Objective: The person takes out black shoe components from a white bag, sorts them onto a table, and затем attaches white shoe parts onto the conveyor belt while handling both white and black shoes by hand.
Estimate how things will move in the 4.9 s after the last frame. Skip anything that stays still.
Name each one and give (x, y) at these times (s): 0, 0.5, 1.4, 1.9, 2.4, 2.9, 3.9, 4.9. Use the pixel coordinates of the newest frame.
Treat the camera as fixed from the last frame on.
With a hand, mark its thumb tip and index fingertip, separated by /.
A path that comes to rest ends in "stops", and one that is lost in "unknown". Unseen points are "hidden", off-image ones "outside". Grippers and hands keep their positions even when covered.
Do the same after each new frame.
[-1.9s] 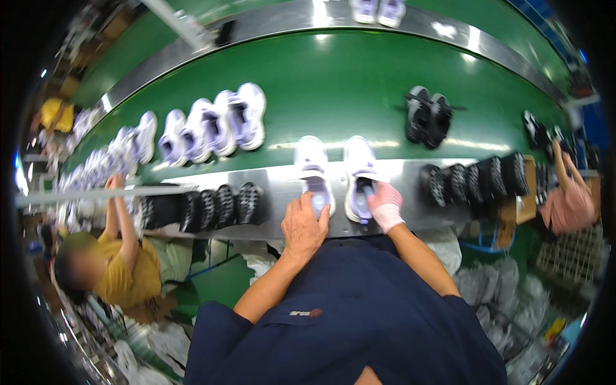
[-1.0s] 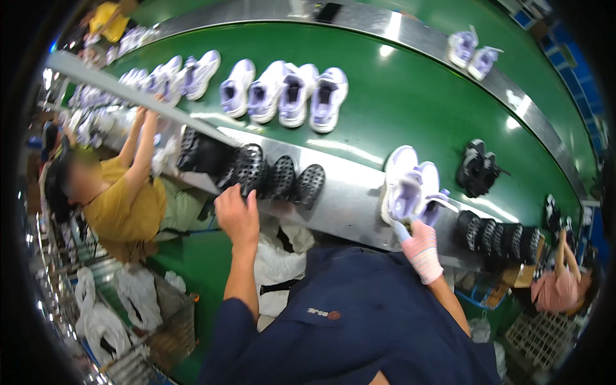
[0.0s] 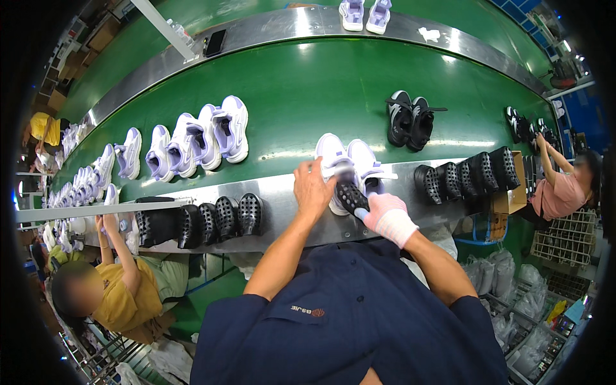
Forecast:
white and lavender sneaker: (334, 168) (322, 172) (323, 170) (320, 174) (322, 175) (320, 175) (325, 217) (320, 221)
left hand: (331, 173)/(321, 166) (325, 183)/(326, 180) (317, 187)/(309, 172) (313, 190)/(311, 176) (317, 189)/(320, 179) (326, 210)/(328, 200) (300, 233)/(295, 201) (302, 229)/(309, 198)
right hand: (357, 212)/(371, 210) (340, 198)/(339, 191) (325, 174)/(329, 158) (327, 180)/(315, 159) (341, 175)/(338, 169) (340, 179)/(338, 176) (349, 230)/(345, 224) (332, 225)/(340, 218)

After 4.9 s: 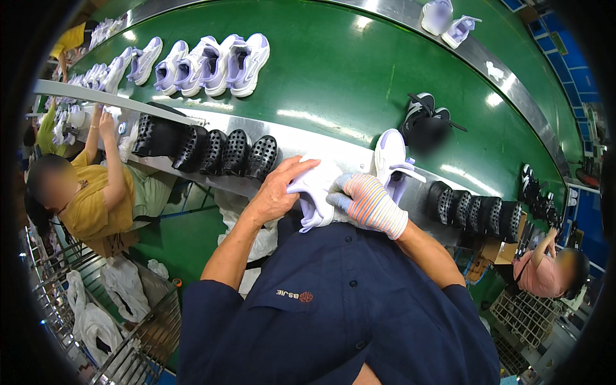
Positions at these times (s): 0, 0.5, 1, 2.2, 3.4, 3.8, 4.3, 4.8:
white and lavender sneaker: (318, 191) (314, 193) (330, 164) (328, 160) stops
white and lavender sneaker: (391, 163) (391, 163) (391, 163) (386, 176) (388, 173) (381, 172) (375, 171) (387, 175)
left hand: (296, 192)/(316, 162) (291, 201)/(304, 168) (313, 187)/(299, 172) (369, 169)/(363, 171) (372, 199)/(380, 191) (364, 195)/(349, 196) (361, 192)/(349, 193) (362, 184)/(356, 194)
right hand: (329, 200)/(339, 196) (332, 188)/(344, 184) (341, 190)/(353, 188) (388, 182)/(392, 166) (367, 197)/(370, 200) (356, 196)/(361, 201) (351, 198)/(354, 198) (391, 163)/(381, 177)

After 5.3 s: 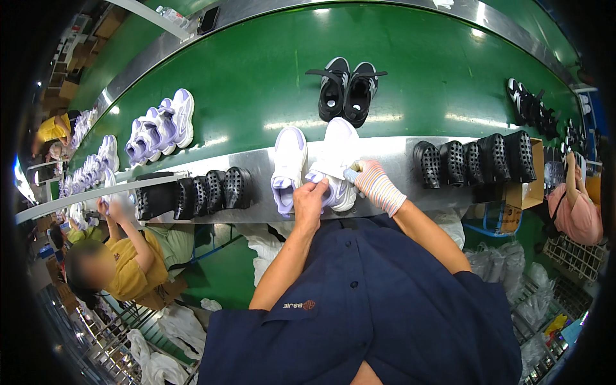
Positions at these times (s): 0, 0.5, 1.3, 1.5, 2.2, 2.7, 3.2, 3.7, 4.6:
white and lavender sneaker: (289, 168) (289, 168) (291, 166) (289, 168) (236, 125) (202, 118) (197, 124) stops
white and lavender sneaker: (337, 164) (338, 164) (336, 168) (320, 168) (268, 124) (227, 113) (220, 116) stops
white and lavender sneaker: outside outside outside outside outside outside outside (341, 141) (343, 170)
white and lavender sneaker: outside outside outside outside outside outside outside (379, 121) (392, 162)
pair of black sneakers: (347, 91) (347, 91) (347, 91) (347, 91) (378, 85) (443, 94) stops
left hand: (326, 181)/(328, 189) (330, 180)/(331, 189) (303, 214)/(303, 198) (311, 220)/(314, 198) (262, 163)/(257, 153) (216, 159)/(214, 135) (269, 173)/(270, 169) (331, 159)/(314, 131) (364, 173)/(362, 168)
right hand: (342, 171)/(346, 179) (343, 181)/(349, 183) (344, 194)/(352, 192) (329, 194)/(338, 190) (381, 116)/(385, 109) (402, 25)/(405, 7) outside (369, 173)/(367, 169) (497, 176)/(508, 176)

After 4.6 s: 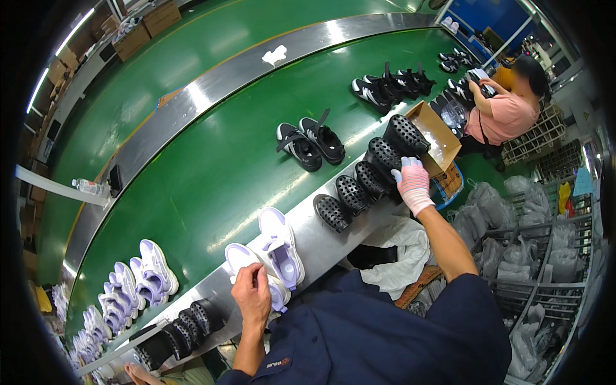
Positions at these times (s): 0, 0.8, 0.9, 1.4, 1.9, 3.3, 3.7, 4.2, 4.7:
white and lavender sneaker: (253, 273) (245, 275) (245, 275) (245, 275) (245, 275) (245, 275) (245, 275) (245, 275) (258, 254)
white and lavender sneaker: (280, 246) (281, 238) (287, 239) (295, 229) (294, 228) (288, 235) stops
black perforated shoe insert: (387, 159) (300, 270) (303, 257) (312, 238) (306, 234) hidden hidden hidden hidden
black perforated shoe insert: hidden hidden hidden hidden hidden (175, 343) (178, 341) (229, 317) (285, 296)
left hand: (264, 270)/(260, 266) (277, 246)/(273, 235) (284, 243)/(284, 234) (297, 237)/(300, 231) (293, 234)/(295, 227) (230, 313)/(224, 311) (189, 351)/(181, 355) (238, 316)/(225, 309) (270, 268)/(269, 265)
right hand: (395, 173)/(405, 164) (309, 275)/(327, 270) (306, 259)/(322, 256) (313, 250)/(313, 246) (314, 245)/(313, 240) (312, 254)/(324, 245) (276, 295)/(281, 286) (243, 314)/(241, 310) (294, 302)/(309, 286)

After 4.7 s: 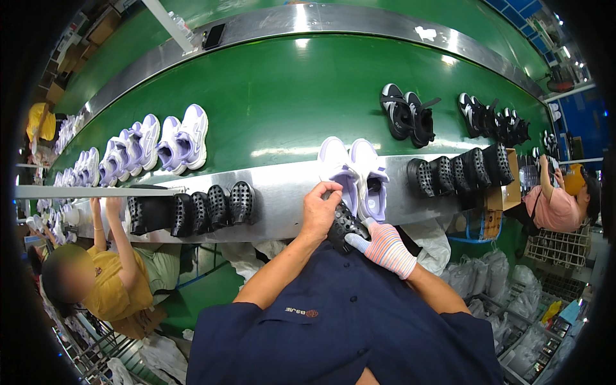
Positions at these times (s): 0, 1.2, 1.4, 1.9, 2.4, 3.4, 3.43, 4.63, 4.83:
white and lavender sneaker: (337, 173) (319, 181) (321, 184) (327, 186) (332, 185) (323, 188) (323, 187) (320, 211) (318, 213)
black perforated shoe insert: (346, 227) (336, 192) (336, 193) hidden hidden hidden hidden hidden hidden
left hand: (340, 193)/(340, 189) (329, 185)/(325, 171) (330, 206)/(312, 183) (309, 194)/(306, 182) (319, 205)/(320, 186) (312, 216)/(303, 199) (313, 216)/(304, 200) (291, 206)/(316, 181) (289, 207)/(314, 179)
right hand: (347, 239)/(366, 231) (340, 199)/(345, 193) (345, 201)/(355, 195) (328, 196)/(321, 186) (333, 188)/(328, 180) (338, 191)/(339, 186) (338, 192)/(339, 187) (324, 211)/(327, 207) (322, 211)/(326, 207)

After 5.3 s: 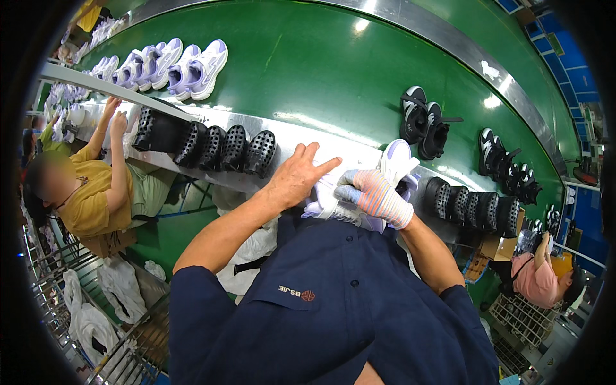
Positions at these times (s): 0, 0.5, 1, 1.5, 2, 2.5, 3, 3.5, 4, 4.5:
white and lavender sneaker: (332, 193) (328, 196) (330, 156) stops
white and lavender sneaker: (397, 170) (397, 170) (397, 170) (397, 170) (405, 176) (408, 176) (406, 180) (397, 179) (400, 180) (393, 176)
left hand: (304, 176)/(340, 158) (294, 189)/(314, 165) (318, 174)/(308, 160) (361, 195)/(356, 174) (377, 186)/(371, 184) (398, 204)/(402, 197) (382, 205)/(382, 195) (379, 189)/(368, 191) (375, 186)/(365, 188) (370, 183)/(365, 194)
right hand: (338, 194)/(341, 192) (329, 180)/(343, 178) (332, 182)/(343, 186) (407, 191)/(427, 178) (382, 197)/(388, 179) (391, 202)/(396, 204) (378, 200)/(385, 203) (410, 185)/(402, 190) (397, 166)/(396, 172) (385, 188)/(382, 191)

